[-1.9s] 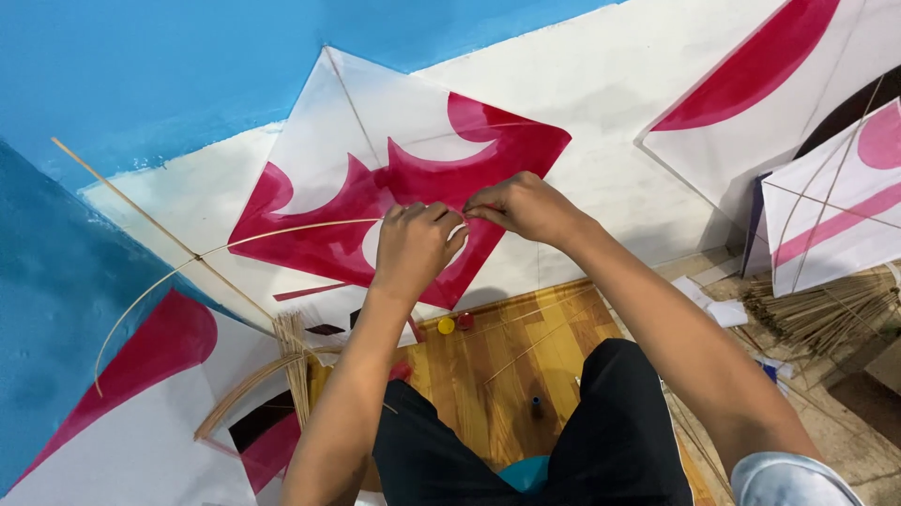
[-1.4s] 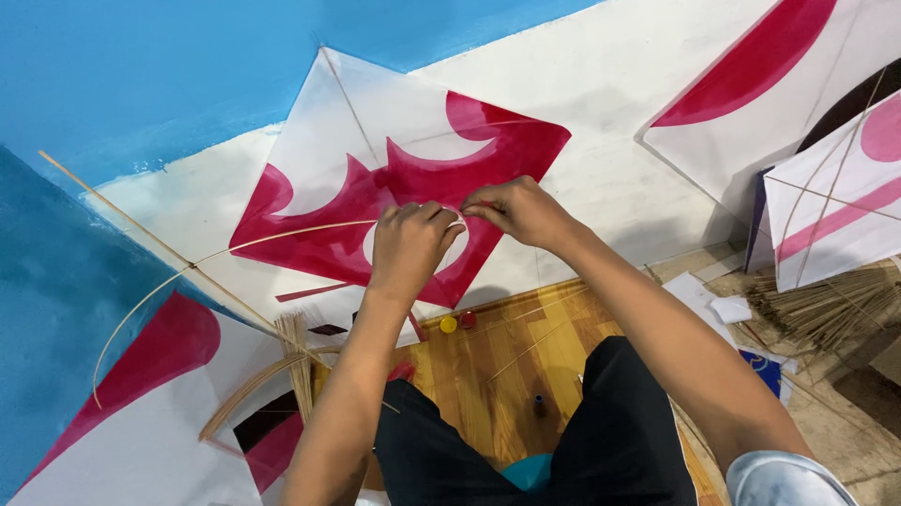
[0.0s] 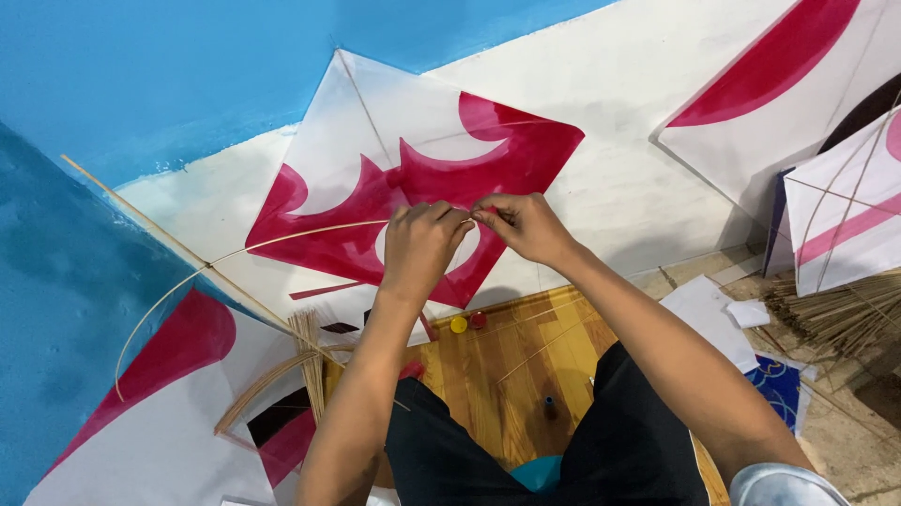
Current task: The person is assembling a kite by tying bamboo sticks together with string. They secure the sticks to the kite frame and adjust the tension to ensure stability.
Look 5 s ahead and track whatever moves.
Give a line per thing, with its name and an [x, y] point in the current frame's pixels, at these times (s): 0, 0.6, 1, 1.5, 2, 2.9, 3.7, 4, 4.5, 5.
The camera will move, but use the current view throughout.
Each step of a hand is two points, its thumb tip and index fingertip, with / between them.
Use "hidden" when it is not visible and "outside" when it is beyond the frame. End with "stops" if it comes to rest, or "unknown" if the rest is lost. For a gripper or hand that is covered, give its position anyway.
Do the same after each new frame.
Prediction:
bamboo cross kite frame: [208, 264] [210, 260] [210, 258] [209, 263] [201, 275] [192, 280] [192, 277] [188, 286] [198, 271] [191, 277]
thin white string: [472, 216] [473, 215] [472, 218] [472, 216] [467, 230] [457, 229] stops
left hand: [467, 225]/[466, 221] [466, 225]/[467, 223] [465, 226]/[467, 223] [466, 226]/[467, 226] [458, 229]/[460, 228] [448, 228]/[451, 226] stops
right hand: [478, 214]/[471, 214] [478, 219]/[469, 219] [476, 225]/[465, 224] [482, 220]/[470, 216] [475, 237]/[468, 238] [464, 239]/[460, 243] [466, 220]/[467, 228] [464, 242]/[461, 245] [459, 242]/[459, 248] [465, 236]/[467, 248]

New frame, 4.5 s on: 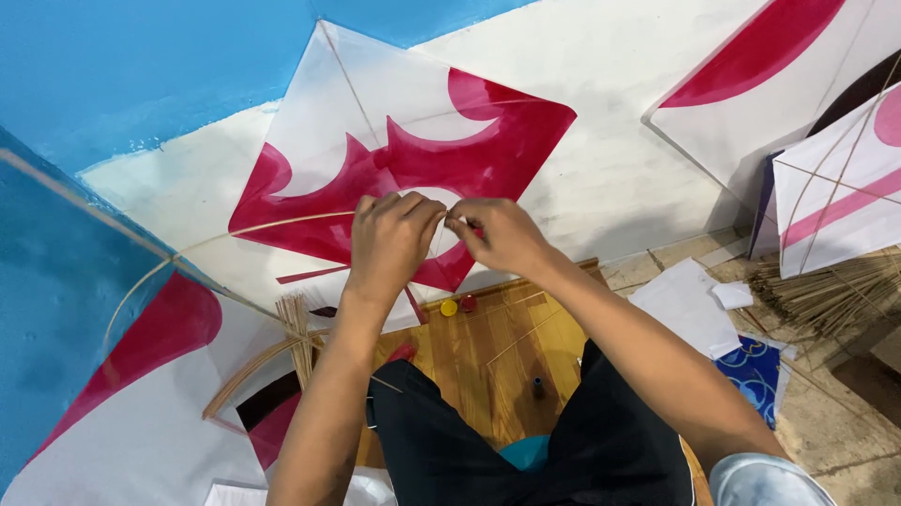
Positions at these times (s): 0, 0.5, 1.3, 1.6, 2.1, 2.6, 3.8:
bamboo cross kite frame: [175, 257] [167, 263] [168, 259] [154, 284] [158, 273] [164, 265] [142, 308]
thin white string: [446, 215] [448, 210] [442, 218] [445, 213] [441, 223] [444, 216] [427, 248]
left hand: [439, 212]/[441, 211] [440, 213]/[442, 213] [435, 217]/[437, 213] [431, 218]/[433, 217] [432, 219]/[434, 217] [436, 224]/[440, 222] [417, 218]/[423, 217]
right hand: [451, 226]/[451, 232] [457, 220]/[460, 232] [451, 227]/[448, 241] [458, 219]/[457, 226] [450, 233]/[439, 234] [452, 217]/[444, 219] [409, 391]/[399, 366]

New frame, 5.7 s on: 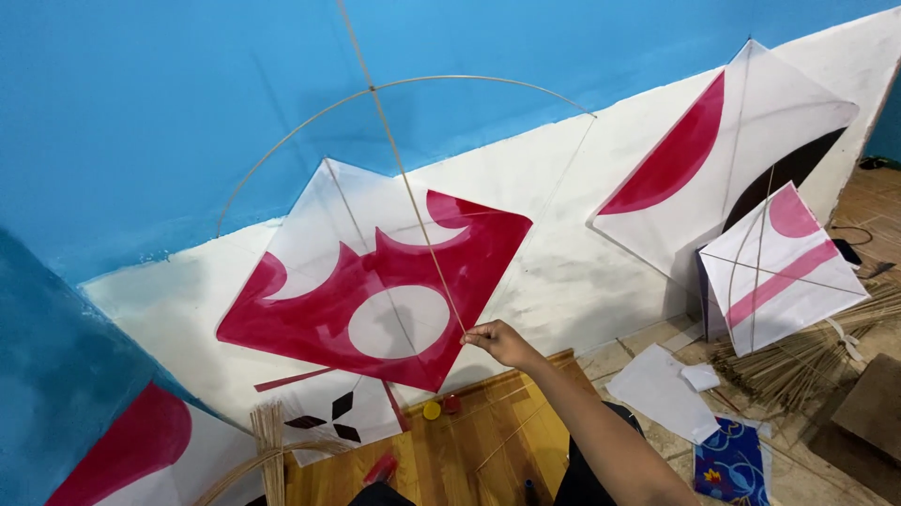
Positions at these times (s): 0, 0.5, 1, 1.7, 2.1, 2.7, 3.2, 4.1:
bamboo cross kite frame: [373, 90] [371, 110] [349, 144] [134, 356] [31, 389] outside outside [141, 420]
thin white string: [555, 190] [546, 186] [539, 203] [481, 466] [475, 457] [484, 431] [536, 386] [500, 423]
right hand: [463, 337]/[458, 340] [463, 346]/[460, 350] [459, 374]/[454, 379] [414, 487]/[406, 489] [474, 476]/[455, 483] [492, 455]/[469, 456] [533, 394]/[546, 404] [512, 411]/[500, 411]

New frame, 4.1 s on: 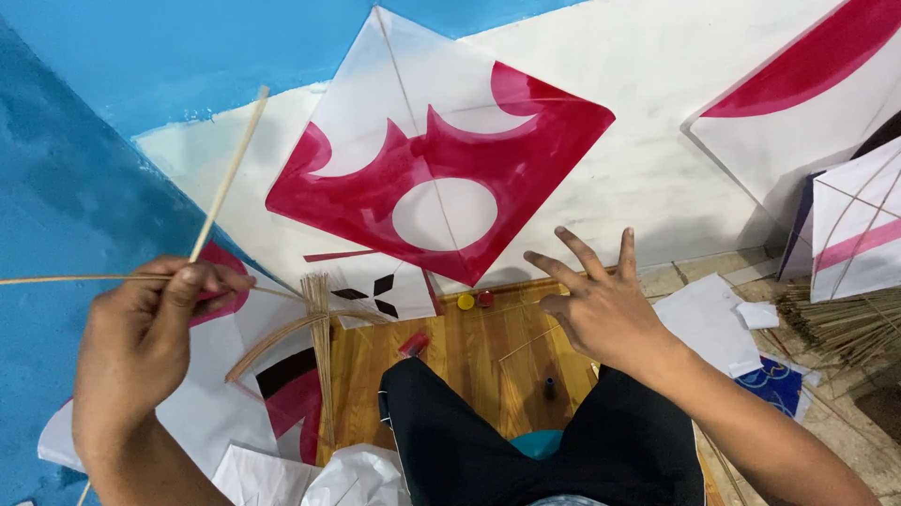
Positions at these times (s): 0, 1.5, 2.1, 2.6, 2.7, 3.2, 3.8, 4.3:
bamboo cross kite frame: [186, 277] [359, 275] [403, 250] [370, 265] [354, 254] [328, 252] [329, 255] [314, 277]
thin white string: [542, 330] [462, 181] [397, 132] [332, 134] [320, 121] [290, 115] [299, 103] [281, 104]
left hand: [192, 268]/[220, 294] [372, 271]/[389, 292] [409, 245]/[425, 257] [375, 278]/[400, 258] [377, 295]/[374, 274] [298, 129]/[330, 118] [317, 138]/[325, 97] [300, 138]/[314, 125]
right hand: [557, 321]/[544, 318] [485, 182]/[465, 171] [400, 125]/[402, 128] [331, 121]/[338, 132] [314, 112]/[324, 123] [285, 94]/[306, 85] [341, 8]/[366, 26] [321, 39]/[324, 54]

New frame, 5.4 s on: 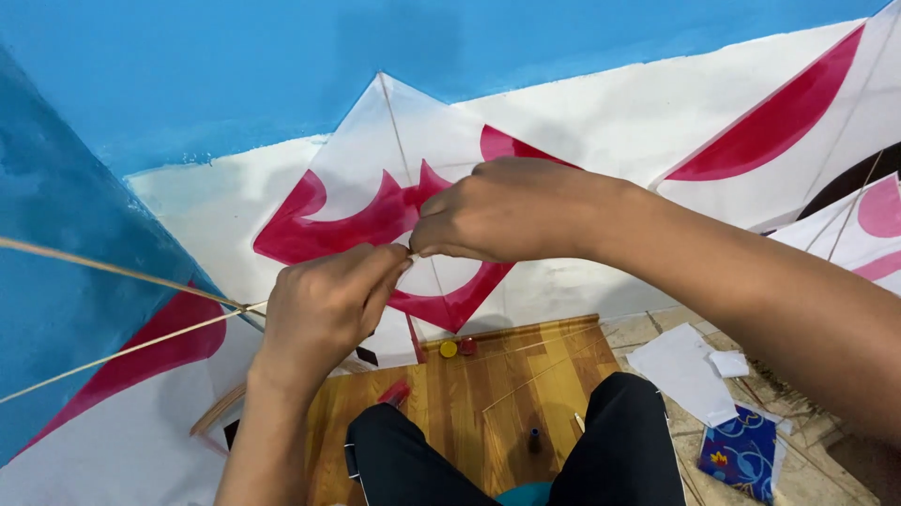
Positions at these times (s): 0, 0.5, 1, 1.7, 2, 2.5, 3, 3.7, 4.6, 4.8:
bamboo cross kite frame: [245, 309] [258, 313] [271, 324] [284, 329] [290, 332] [277, 325] [279, 319] [268, 323] [278, 326] [293, 325]
thin white string: [411, 253] [427, 266] [428, 262] [432, 255] [434, 251] [437, 251] [439, 256] stops
left hand: [393, 260]/[405, 265] [404, 274]/[419, 274] [406, 267]/[420, 261] [413, 261]/[426, 251] [415, 258]/[427, 248] [413, 265]/[427, 259] [418, 270]/[431, 264] [419, 275]/[427, 276] [418, 270]/[429, 265] [418, 269]/[432, 261]
right hand: [430, 252]/[439, 248] [433, 260]/[445, 263] [442, 264]/[456, 283] [450, 259]/[457, 279] [460, 256]/[457, 274] [460, 248]/[462, 261] [453, 250]/[453, 264] [466, 251]/[467, 263] [469, 268]/[464, 282] [468, 257]/[466, 270]

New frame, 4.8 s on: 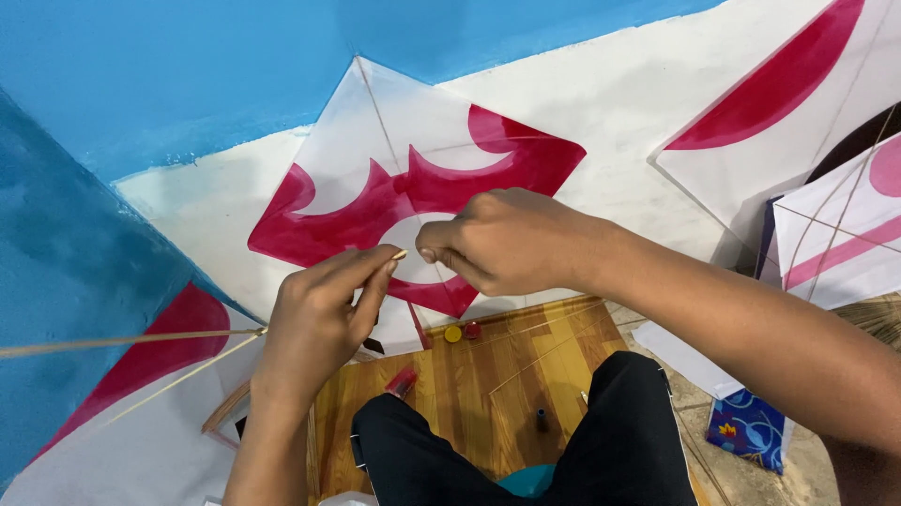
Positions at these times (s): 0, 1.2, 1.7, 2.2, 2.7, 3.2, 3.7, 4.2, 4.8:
bamboo cross kite frame: [262, 332] [273, 353] [262, 346] [264, 348] [273, 350] [270, 350] [271, 353] [272, 352] [282, 353]
thin white string: [417, 252] [420, 265] [426, 269] [422, 287] [424, 282] [429, 275] stops
left hand: [391, 266]/[406, 256] [412, 284]/[423, 272] [416, 291]/[417, 288] [418, 309]/[421, 289] [413, 288]/[419, 285] [411, 285]/[420, 276] [414, 295]/[421, 287] [409, 293]/[420, 283] [406, 285]/[420, 275]
right hand: [442, 250]/[443, 263] [435, 253]/[415, 261] [432, 252]/[429, 269] [433, 294]/[419, 286] [440, 283]/[423, 288] [454, 267]/[440, 272] [446, 267]/[431, 269] [442, 266]/[426, 271] [443, 273]/[434, 280]

